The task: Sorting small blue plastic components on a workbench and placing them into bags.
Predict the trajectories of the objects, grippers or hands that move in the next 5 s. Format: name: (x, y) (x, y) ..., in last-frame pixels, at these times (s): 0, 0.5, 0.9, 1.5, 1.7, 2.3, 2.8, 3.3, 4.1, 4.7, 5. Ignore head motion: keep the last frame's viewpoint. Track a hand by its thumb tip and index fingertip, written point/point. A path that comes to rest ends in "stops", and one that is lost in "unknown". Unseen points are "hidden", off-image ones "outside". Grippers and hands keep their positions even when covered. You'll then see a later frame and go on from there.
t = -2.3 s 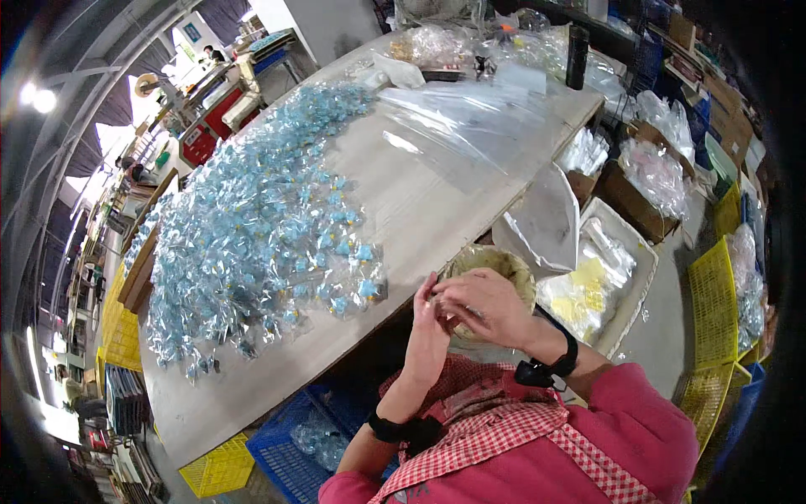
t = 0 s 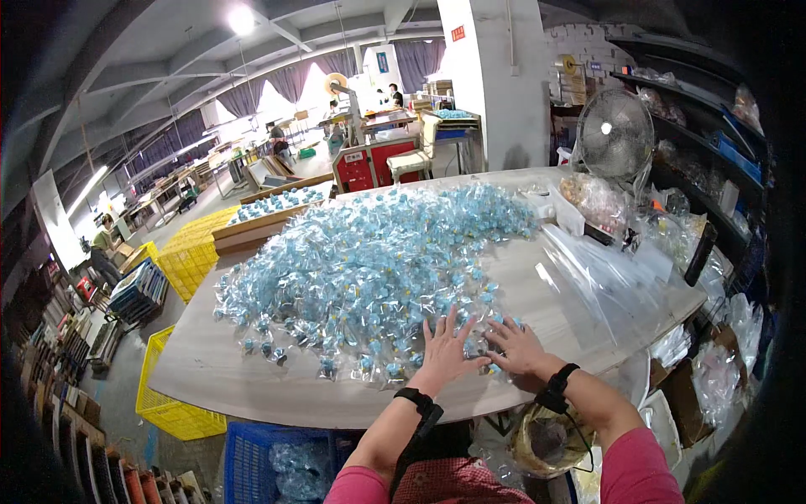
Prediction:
bunch of wrapped blue plastic components: hidden hidden hidden (520, 334) (525, 343) (514, 364) (514, 364) (514, 364) (508, 371) (489, 373) (473, 371)
bunch of wrapped blue plastic components: hidden hidden hidden hidden hidden (548, 347) (553, 332) (536, 326) (548, 379) hidden hidden
left hand: (488, 360)/(473, 316) (481, 354)/(472, 323) (483, 350)/(474, 327) (488, 370)/(470, 341) (490, 374)/(469, 342) (490, 393)/(470, 352) (494, 368)/(482, 358) (491, 366)/(482, 356) (498, 355)/(489, 329) (461, 376)/(465, 353) (477, 382)/(469, 365)
right hand: (488, 356)/(485, 333) (486, 355)/(482, 332) (485, 355)/(482, 332) (487, 348)/(493, 328) (495, 352)/(502, 333) (544, 330)/(536, 301) (552, 335)/(541, 317) (525, 326)/(507, 313) (548, 392)/(545, 374) (498, 405)/(495, 343) (490, 386)/(479, 346)

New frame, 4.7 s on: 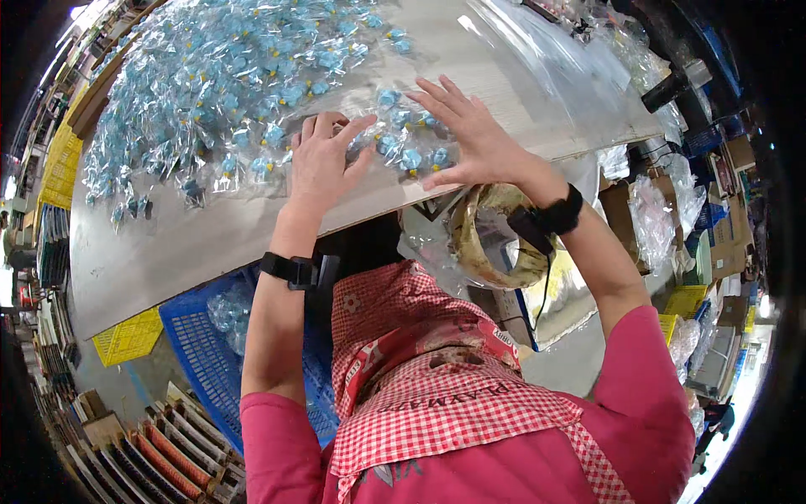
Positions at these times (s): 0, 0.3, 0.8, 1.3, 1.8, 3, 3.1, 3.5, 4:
bunch of wrapped blue plastic components: (409, 139) (381, 140) (487, 161) hidden hidden hidden hidden hidden hidden
bunch of wrapped blue plastic components: hidden hidden (370, 149) (351, 144) (307, 169) hidden hidden hidden hidden
bunch of wrapped blue plastic components: hidden hidden hidden hidden hidden hidden hidden (366, 49) (401, 91)
left hand: (366, 153)/(366, 118) (391, 158)/(375, 135) (382, 155)/(372, 134) (269, 173)/(278, 138) (275, 182)/(280, 151) (376, 98)/(362, 35) (378, 95)/(356, 40) (383, 95)/(365, 42) (391, 130)/(379, 75)
right hand: (427, 190)/(409, 100) (410, 162)/(385, 107) (479, 171)/(475, 144) (402, 194)/(378, 136) (306, 203)/(295, 128) (403, 49)/(388, 16) (368, 32)/(358, 3) (351, 36)/(350, 17) (422, 77)/(430, 52)

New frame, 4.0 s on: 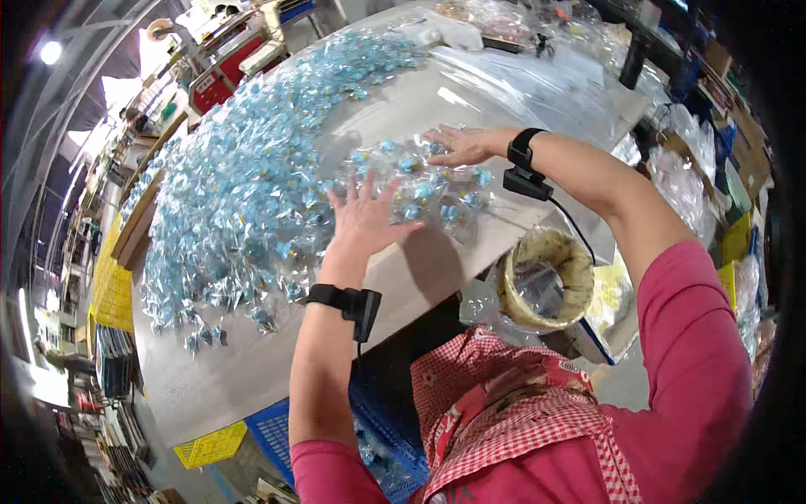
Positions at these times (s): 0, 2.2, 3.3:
bunch of wrapped blue plastic components: (422, 183) (430, 223) (413, 240)
left hand: (424, 226)/(399, 177) (431, 236)/(414, 211) (414, 273)/(378, 240)
right hand: (436, 166)/(435, 135) (451, 248)/(421, 197) (482, 275)/(456, 221)

